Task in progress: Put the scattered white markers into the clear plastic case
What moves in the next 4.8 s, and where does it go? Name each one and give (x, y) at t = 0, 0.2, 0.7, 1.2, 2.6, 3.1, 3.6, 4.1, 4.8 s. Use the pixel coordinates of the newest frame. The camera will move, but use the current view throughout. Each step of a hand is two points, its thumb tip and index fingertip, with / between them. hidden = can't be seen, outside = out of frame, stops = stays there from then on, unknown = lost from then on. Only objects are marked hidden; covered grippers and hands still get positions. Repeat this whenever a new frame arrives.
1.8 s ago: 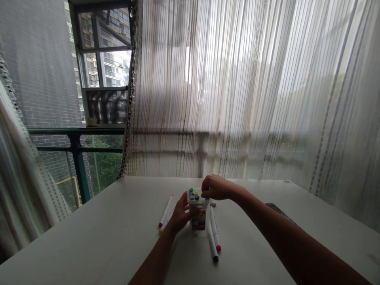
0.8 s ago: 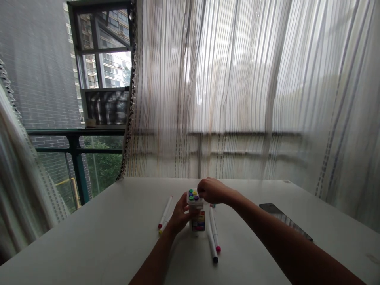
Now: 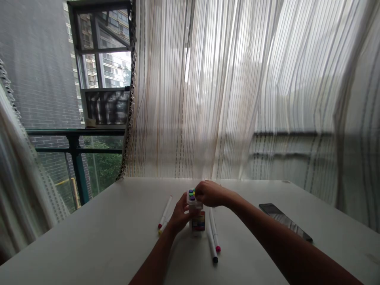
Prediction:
white marker with pink cap: (214, 230) (214, 230) (214, 230) (214, 230) (216, 231) (227, 218) (208, 172) (200, 197) (201, 202)
right hand: (200, 197)/(198, 201) (197, 195)/(197, 197) (198, 196)/(196, 198) (196, 194)/(194, 198) (215, 224)/(211, 217) (219, 212)/(216, 205) (206, 167)/(208, 168) (199, 185)/(201, 188) (200, 190)/(198, 191)

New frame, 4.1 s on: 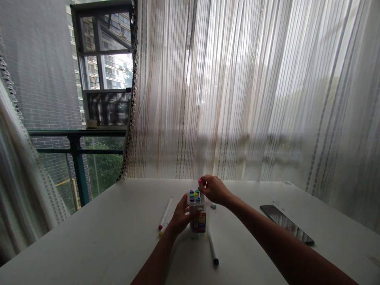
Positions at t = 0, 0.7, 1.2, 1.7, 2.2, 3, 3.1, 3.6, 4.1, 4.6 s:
right hand: (200, 186)/(201, 189) (200, 191)/(199, 192) (202, 192)/(199, 194) (202, 192)/(200, 194) (202, 190)/(203, 195) (201, 190)/(202, 195) (201, 190)/(202, 194) (202, 191)/(201, 194) (201, 191)/(199, 187) (209, 186)/(205, 184)

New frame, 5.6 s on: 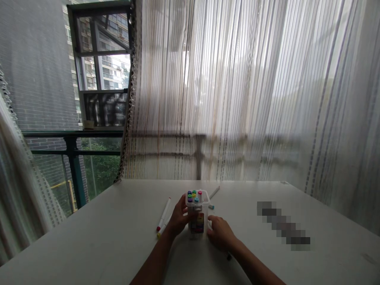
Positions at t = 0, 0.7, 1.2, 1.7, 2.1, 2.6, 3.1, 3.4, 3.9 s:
white marker with black cap: (218, 240) (220, 241) (222, 177) (200, 195) (198, 200) (199, 203) stops
right hand: (210, 229)/(206, 223) (212, 230)/(210, 228) (220, 166)/(223, 162) (201, 181)/(202, 186) (197, 189)/(196, 189) (198, 191)/(198, 194) (197, 195)/(196, 194) stops

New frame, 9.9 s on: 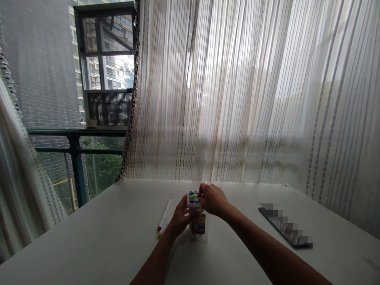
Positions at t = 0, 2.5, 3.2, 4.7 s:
right hand: (201, 196)/(201, 195) (200, 198)/(197, 192) (200, 198)/(198, 194) (215, 213)/(208, 205)

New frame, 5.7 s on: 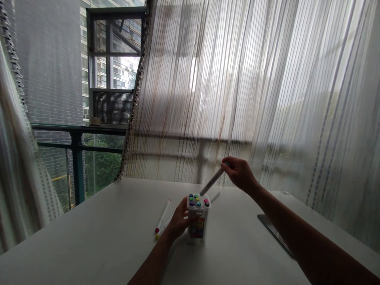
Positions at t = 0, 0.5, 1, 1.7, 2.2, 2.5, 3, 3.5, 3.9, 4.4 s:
white marker with teal cap: (213, 180) (203, 200) (201, 203) (204, 205) (203, 205) (203, 202) (206, 206) stops
white marker: (214, 198) hidden hidden hidden hidden hidden hidden (213, 198) (214, 210) (211, 181)
right hand: (221, 163)/(221, 167) (203, 189)/(198, 192) (201, 194)/(198, 196) (205, 199)/(202, 199) (202, 202)/(196, 201) (205, 196)/(200, 195) (210, 190)/(205, 191) (205, 213)/(201, 208) (221, 214)/(215, 216) (219, 166)/(216, 164)

